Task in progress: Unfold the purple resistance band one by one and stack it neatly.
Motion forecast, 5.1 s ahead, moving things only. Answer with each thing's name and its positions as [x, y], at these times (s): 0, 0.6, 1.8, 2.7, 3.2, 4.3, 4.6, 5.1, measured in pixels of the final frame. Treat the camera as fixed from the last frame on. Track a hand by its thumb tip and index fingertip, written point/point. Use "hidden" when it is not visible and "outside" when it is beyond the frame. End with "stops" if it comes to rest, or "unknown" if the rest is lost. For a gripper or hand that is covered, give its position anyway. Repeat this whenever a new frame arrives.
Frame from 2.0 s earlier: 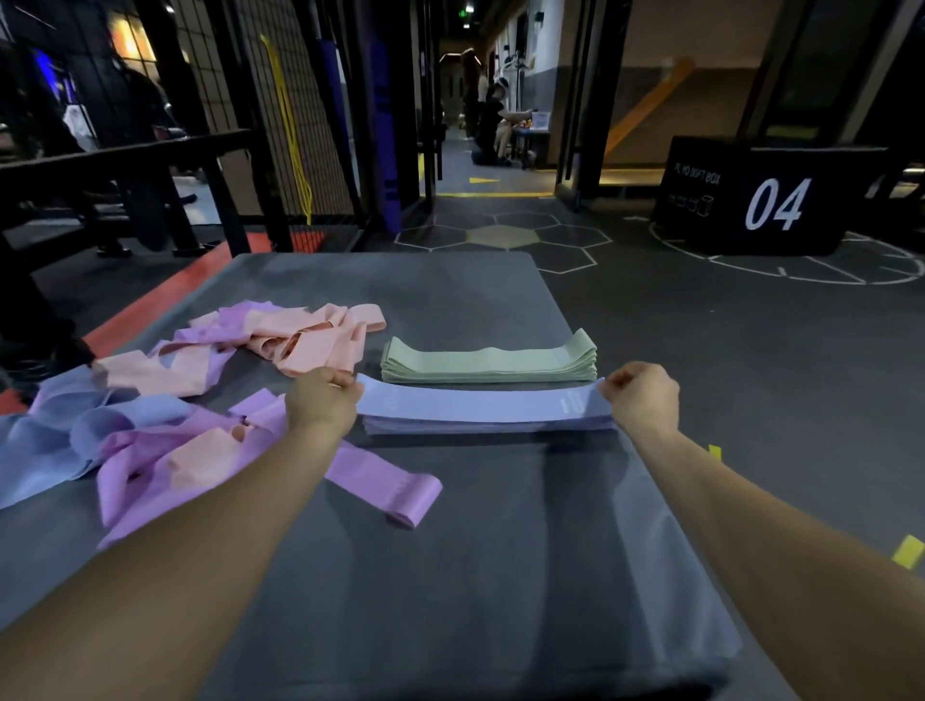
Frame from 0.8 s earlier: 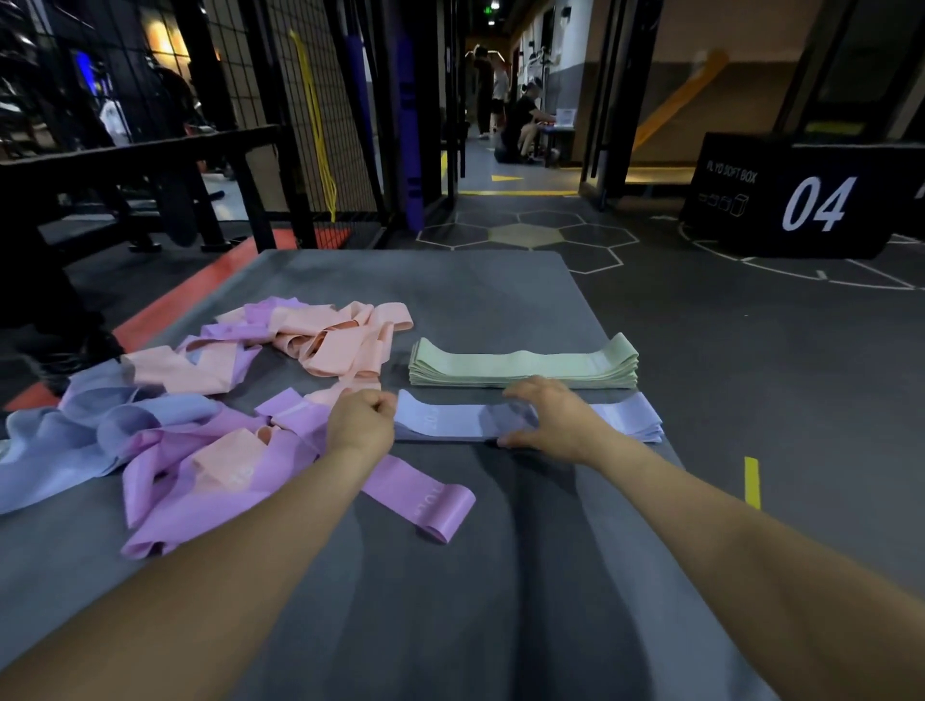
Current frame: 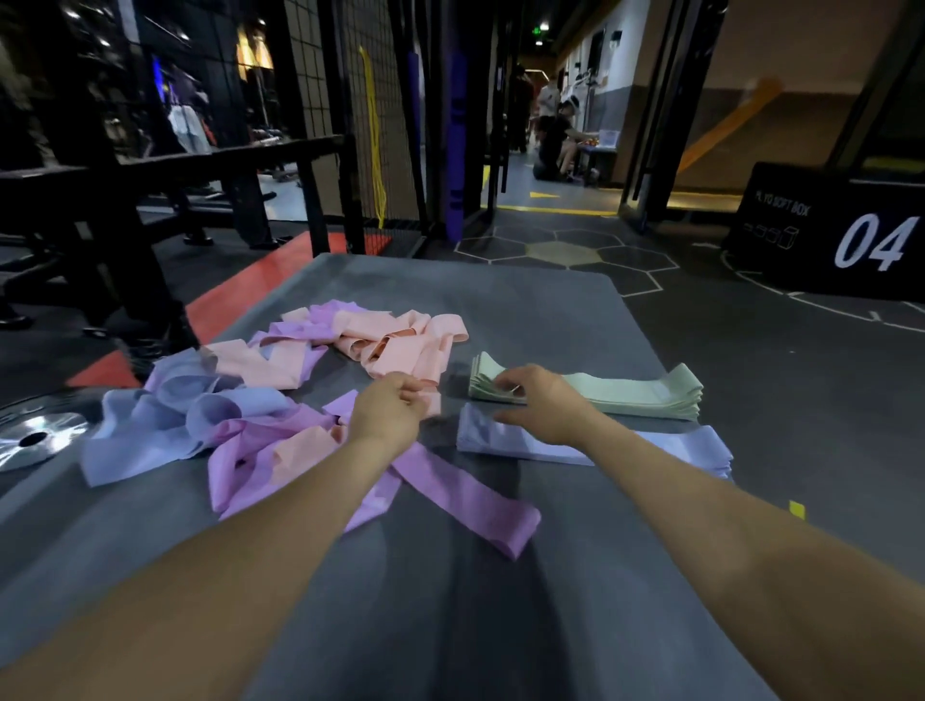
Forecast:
lavender-blue resistance band: [231, 408] [227, 402] [299, 380] [479, 547] [426, 554] [474, 538] [506, 555] [486, 583]
left hand: [416, 398]/[418, 387] [202, 407]/[211, 388] [252, 318]/[240, 328] [382, 473]/[385, 488] [354, 460]/[361, 469] [384, 487]/[391, 454] [448, 527]/[457, 515] [392, 532]/[437, 511]
right hand: [492, 412]/[496, 386] [260, 401]/[266, 381] [366, 211]/[361, 218] [520, 489]/[518, 475] [486, 549]/[503, 542] [536, 520]/[556, 501] [576, 575]/[592, 558] [521, 633]/[553, 616]

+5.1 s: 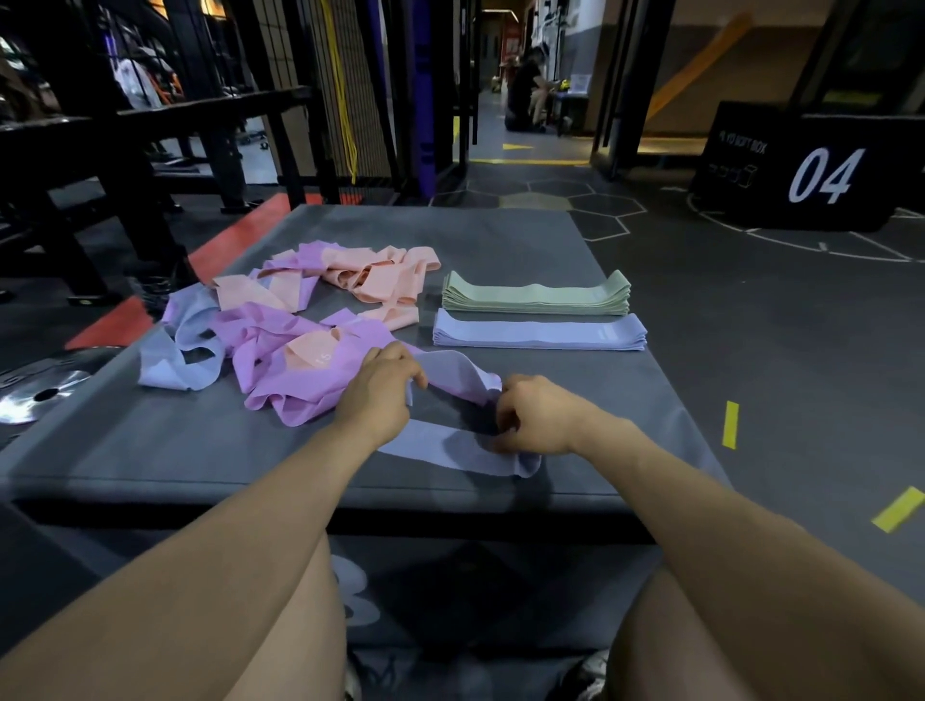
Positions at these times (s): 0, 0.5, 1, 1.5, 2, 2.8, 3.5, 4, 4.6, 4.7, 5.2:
lavender-blue resistance band: [460, 419] [455, 372] [457, 371] [474, 393] [457, 317] [482, 273] [522, 335] [530, 346] [531, 346] [524, 347] [539, 347]
left hand: [388, 390]/[421, 376] [367, 330]/[368, 325] [342, 352]/[346, 344] [494, 357]/[485, 323] [492, 221]/[496, 209] [406, 184]/[400, 191] [425, 303]/[427, 303] [440, 316]/[437, 312] [434, 307]/[433, 320] [427, 312]/[432, 322] [438, 319]/[436, 308]
right hand: [484, 442]/[508, 435] [556, 343]/[555, 351] [575, 346]/[574, 348] [514, 328]/[527, 308] [508, 218]/[523, 226] [538, 310]/[552, 309] [636, 322]/[634, 325] [634, 316]/[638, 316] [552, 319]/[553, 303] [512, 334]/[516, 310] [484, 348]/[489, 317]

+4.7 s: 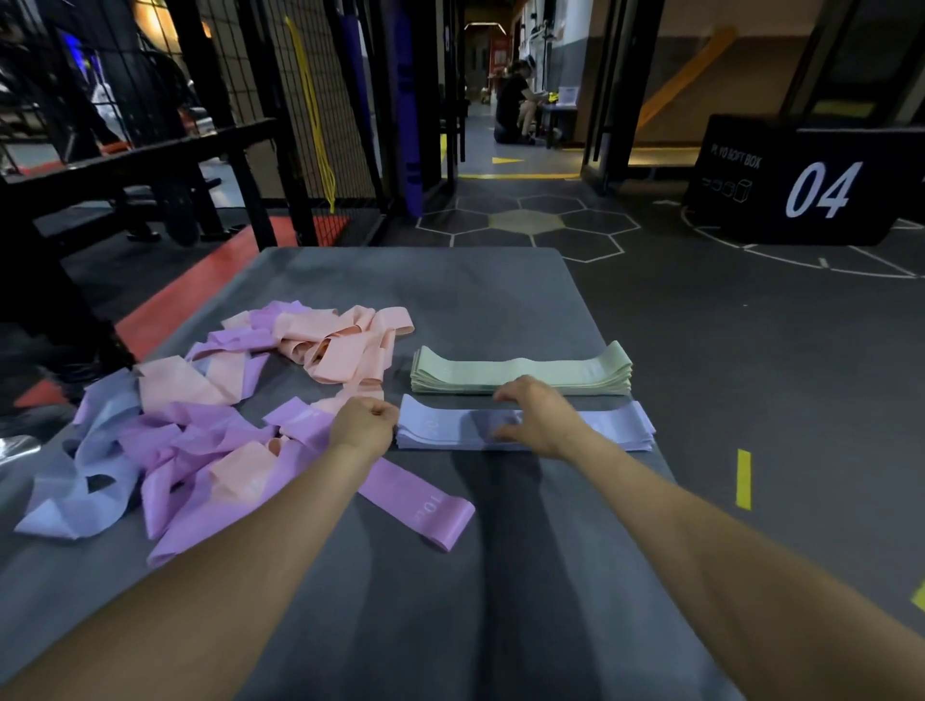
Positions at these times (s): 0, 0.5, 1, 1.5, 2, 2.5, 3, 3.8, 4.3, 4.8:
lavender-blue resistance band: [509, 428] [527, 428] [530, 428] [551, 425] stops
lavender-blue resistance band: [84, 471] [84, 471] [84, 471] [84, 471] [83, 454] [66, 447] [67, 399] [323, 434] [345, 498] [299, 613]
left hand: [388, 407]/[396, 415] [402, 415]/[400, 398] [403, 438]/[401, 407] [277, 406]/[278, 380] [114, 499]/[113, 471] [38, 488]/[53, 482] [47, 236]/[50, 235] [308, 243]/[299, 239] [278, 371]/[268, 371] [204, 599]/[184, 606]
right hand: [491, 433]/[495, 398] [458, 449]/[464, 405] [461, 449]/[469, 406] [343, 398]/[347, 378] [169, 441]/[175, 425] [141, 442]/[148, 423] [105, 346]/[142, 302] [254, 360]/[288, 335] [388, 451]/[396, 470] [433, 544]/[435, 533]

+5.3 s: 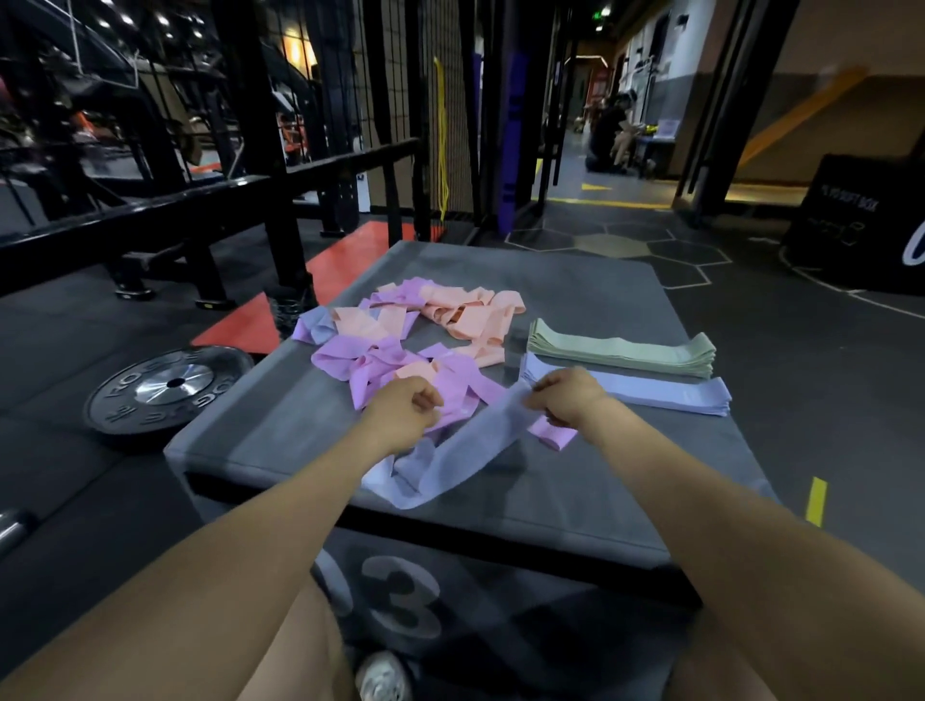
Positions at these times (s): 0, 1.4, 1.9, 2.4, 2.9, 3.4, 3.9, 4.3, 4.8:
lavender-blue resistance band: [455, 454] [539, 342] [535, 322] [569, 354] [621, 366] [623, 376] [621, 375] stops
left hand: [432, 413]/[440, 405] [500, 257]/[500, 251] [469, 255]/[467, 267] [461, 317]/[458, 312] [517, 344]/[514, 340] [523, 360]/[524, 357] [532, 362]/[525, 355] [538, 392]/[534, 348] [532, 392]/[534, 358]
right hand: [528, 401]/[532, 402] [520, 273]/[529, 275] [548, 374]/[557, 363] [675, 396]/[687, 390] [720, 376]/[718, 380] [731, 387]/[727, 392] [726, 386]/[727, 374] [604, 394]/[605, 359] [600, 393]/[599, 364]

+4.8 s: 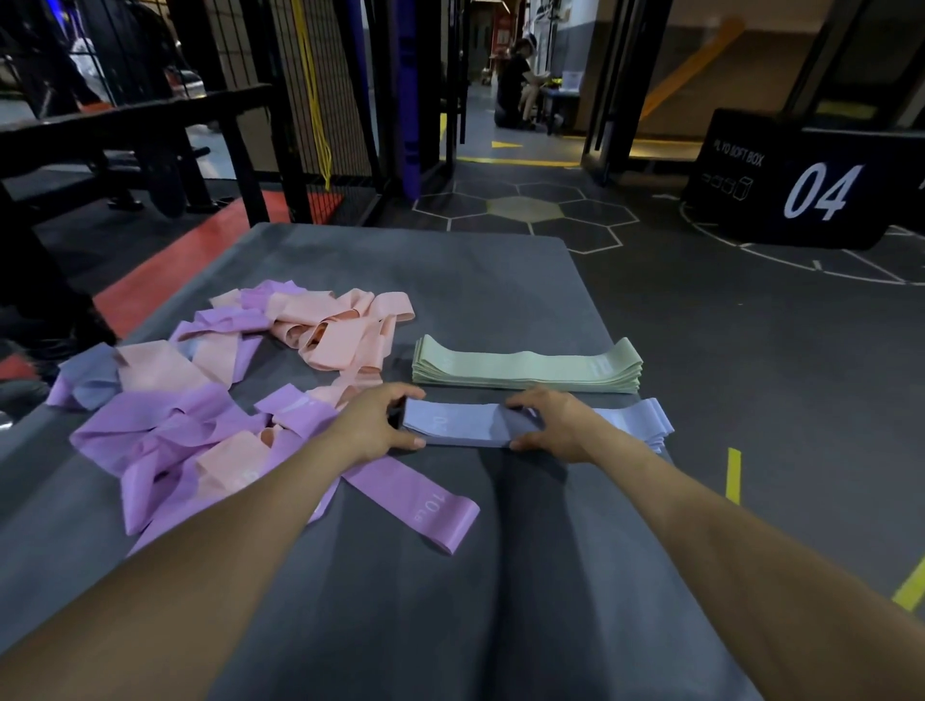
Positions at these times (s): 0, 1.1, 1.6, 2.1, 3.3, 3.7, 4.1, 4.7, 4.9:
lavender-blue resistance band: [520, 425] [473, 441] stops
lavender-blue resistance band: [90, 374] [90, 374] [104, 373] [98, 318] [177, 501] [307, 523] [262, 498] [217, 451] [233, 446]
pink resistance band: [173, 363] [216, 360] [179, 369] [190, 362] hidden [186, 375] stops
left hand: [419, 444]/[421, 393] [160, 374]/[165, 350] [104, 395]/[105, 391] [62, 302]/[57, 297] [157, 373]/[176, 332] [298, 391]/[275, 376] [151, 327]/[163, 351] [17, 354]/[54, 348] [43, 363]/[79, 359]
right hand: [507, 440]/[504, 395] [264, 358]/[267, 351] [196, 374]/[194, 373] [175, 347]/[181, 340] [295, 319]/[272, 331] [301, 368]/[249, 356] [220, 406]/[223, 323] [233, 461]/[238, 470] [245, 453]/[251, 464]

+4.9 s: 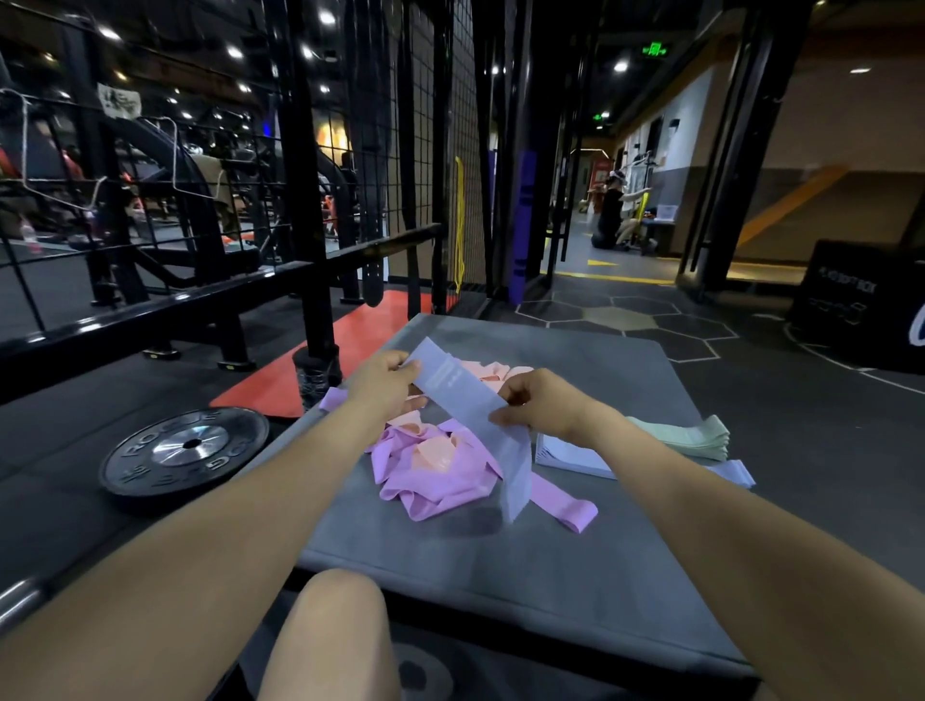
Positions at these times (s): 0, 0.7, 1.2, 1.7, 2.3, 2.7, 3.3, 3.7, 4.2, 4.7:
lavender-blue resistance band: [484, 416] [549, 472] [542, 468] [593, 490] [615, 516] [640, 466] [643, 462] [637, 463] stops
left hand: [417, 363]/[425, 364] [542, 441]/[550, 434] [522, 443]/[543, 445] [495, 464]/[507, 467] [503, 474]/[503, 467] [532, 434]/[525, 429] [548, 434]/[538, 429] [545, 440]/[533, 432] [540, 437]/[529, 433] [512, 440]/[506, 427]
right hand: [495, 418]/[506, 418] [579, 407]/[593, 416] [562, 465]/[561, 459] [644, 483]/[653, 482] [732, 551]/[735, 550] [757, 482]/[752, 478] [748, 467]/[744, 468] [748, 474]/[740, 471] [746, 473]/[737, 476] [621, 447]/[618, 441]

